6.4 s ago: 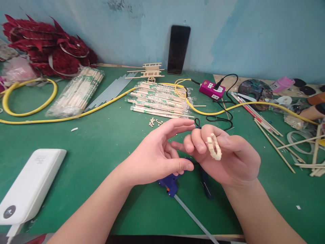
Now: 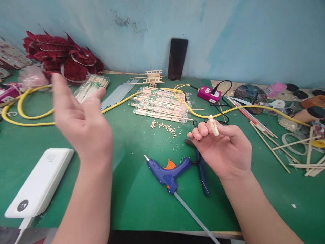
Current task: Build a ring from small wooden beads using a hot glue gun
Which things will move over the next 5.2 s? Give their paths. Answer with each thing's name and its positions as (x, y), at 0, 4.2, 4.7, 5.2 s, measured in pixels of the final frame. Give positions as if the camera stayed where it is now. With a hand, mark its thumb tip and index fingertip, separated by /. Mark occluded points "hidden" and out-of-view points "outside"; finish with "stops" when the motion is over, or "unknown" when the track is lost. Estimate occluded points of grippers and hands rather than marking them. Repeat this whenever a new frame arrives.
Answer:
curved wooden bead ring segment: (213, 126) (201, 125) (184, 138) (177, 141)
right hand: (217, 124)/(218, 137) (205, 123)/(205, 129) (193, 133)/(191, 137) (184, 136)/(182, 142)

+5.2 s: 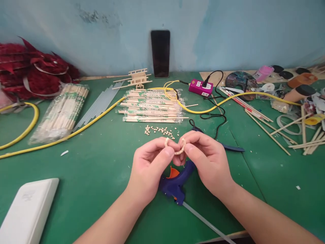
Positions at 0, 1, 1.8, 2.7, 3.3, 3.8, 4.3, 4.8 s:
curved wooden bead ring segment: (176, 150) (178, 160) (181, 160) (179, 151) (177, 152) (177, 150) (177, 153) (177, 153)
left hand: (175, 148)/(182, 150) (176, 161)/(176, 174) (178, 164)/(183, 170) (179, 156)/(184, 158) (180, 149)/(176, 157) (171, 144)/(171, 153) (171, 150)/(172, 155) (171, 149)/(172, 154)
right hand: (183, 143)/(182, 151) (182, 162)/(179, 161) (184, 162)/(181, 157) (184, 151)/(183, 154) (180, 152)/(175, 155) (180, 150)/(178, 142) (181, 148)/(182, 154) (182, 146)/(179, 146)

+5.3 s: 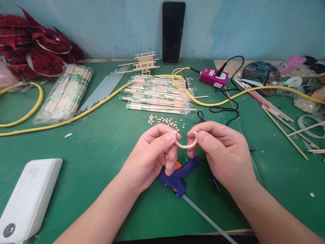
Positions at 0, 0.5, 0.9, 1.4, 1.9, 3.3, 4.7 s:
curved wooden bead ring segment: (186, 146) (178, 139) (137, 122) (126, 102) (184, 141) (190, 157) (191, 159)
blue hot glue gun: (177, 179) (177, 179) (177, 179) (192, 153) (242, 138) (239, 149) (240, 151)
left hand: (180, 131)/(178, 141) (170, 125)/(171, 136) (128, 108)/(130, 119) (118, 84)/(124, 95) (184, 123)/(181, 129) (191, 131)/(194, 133) (190, 131)/(193, 133)
right hand: (192, 133)/(190, 138) (197, 131)/(189, 138) (193, 173)/(170, 166) (195, 161)/(187, 151) (208, 144)/(212, 138) (213, 153)/(217, 161) (216, 153)/(215, 166)

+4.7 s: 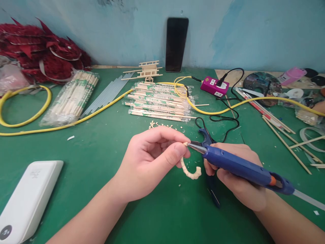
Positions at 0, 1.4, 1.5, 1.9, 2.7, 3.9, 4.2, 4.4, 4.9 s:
curved wooden bead ring segment: (188, 171) (188, 172) (188, 172) (188, 172) (188, 172) (170, 152) (81, 95) (98, 100) (108, 107)
blue hot glue gun: (237, 166) (239, 166) (239, 166) (239, 167) (240, 167) (244, 168) (242, 157) (180, 171) (162, 184)
left hand: (189, 142)/(191, 145) (189, 144)/(191, 145) (189, 144)/(191, 144) (190, 146)/(191, 146) (188, 144)/(193, 144) (165, 128)/(165, 127) (91, 83)/(83, 93) (86, 81)/(88, 90) (101, 88)/(95, 88)
right hand: (214, 164)/(213, 177) (213, 165)/(220, 177) (213, 166)/(219, 177) (213, 164)/(222, 177) (215, 163)/(215, 176) (216, 163)/(222, 175) (204, 156)/(207, 146) (193, 169)/(179, 161) (180, 194)/(161, 183)

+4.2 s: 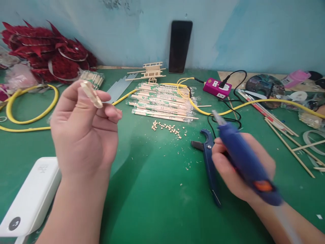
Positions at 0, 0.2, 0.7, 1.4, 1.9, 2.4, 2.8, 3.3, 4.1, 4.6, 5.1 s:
curved wooden bead ring segment: (92, 94) (107, 99) (117, 106) (131, 109) (132, 111) (137, 116) (147, 125) (186, 152) (191, 157) (189, 151) (194, 149)
blue hot glue gun: (244, 158) (182, 170) (164, 183) (176, 185) stops
small wooden bead: hidden hidden hidden hidden hidden hidden (196, 125) hidden hidden (204, 141) (202, 144)
left hand: (101, 83)/(94, 92) (97, 81)/(98, 89) (111, 88)/(105, 88) (124, 96)/(120, 97) (124, 97)/(121, 100) (133, 101)/(132, 102) (145, 108)/(144, 110) (181, 136)/(182, 136) (187, 141)/(187, 141) (186, 144)/(190, 140) (186, 148)/(193, 146)
right hand: (206, 156)/(209, 146) (194, 169)/(181, 160) (182, 193)/(163, 181) (174, 129)/(172, 133) (178, 129)/(177, 134) (176, 130)/(176, 135) (194, 125)/(195, 127) (200, 134)/(202, 135) (198, 141)/(202, 139) (199, 139)/(202, 139) (199, 144)/(201, 143)

